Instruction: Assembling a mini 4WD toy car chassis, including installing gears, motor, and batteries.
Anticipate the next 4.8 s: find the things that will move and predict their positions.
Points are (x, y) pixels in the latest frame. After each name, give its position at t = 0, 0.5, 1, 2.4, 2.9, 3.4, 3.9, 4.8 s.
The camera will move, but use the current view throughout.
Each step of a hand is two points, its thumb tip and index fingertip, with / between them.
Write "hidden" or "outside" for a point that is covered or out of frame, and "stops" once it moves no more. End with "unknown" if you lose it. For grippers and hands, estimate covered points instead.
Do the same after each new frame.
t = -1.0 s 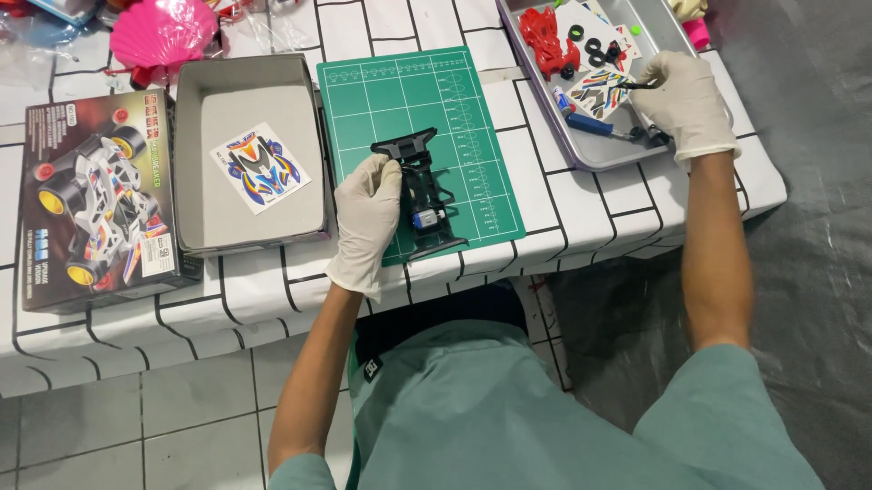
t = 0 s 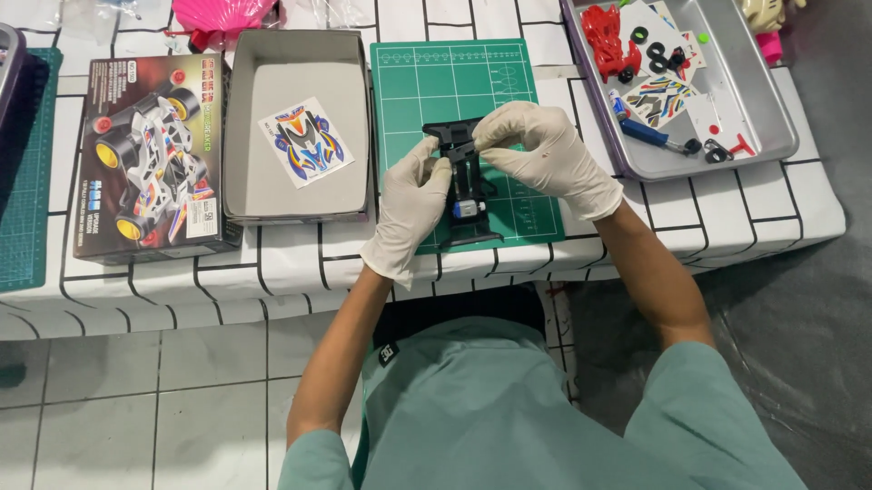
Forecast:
blue-handled screwdriver: (651, 136) (651, 136) (651, 136) (651, 136) (653, 131) (665, 123) stops
left hand: (445, 165)/(445, 136) (444, 166)/(445, 142) (441, 155)/(440, 152) (436, 161)/(426, 132) (425, 154)/(411, 127) (434, 153)/(417, 132) (444, 159)/(431, 133) (443, 152)/(445, 141)
right hand: (477, 151)/(475, 142) (466, 149)/(469, 148) (475, 149)/(475, 145) (519, 117)/(519, 99) (664, 129)/(663, 112) (687, 132)/(678, 124) (694, 65)/(689, 36) (661, 72)/(658, 55)

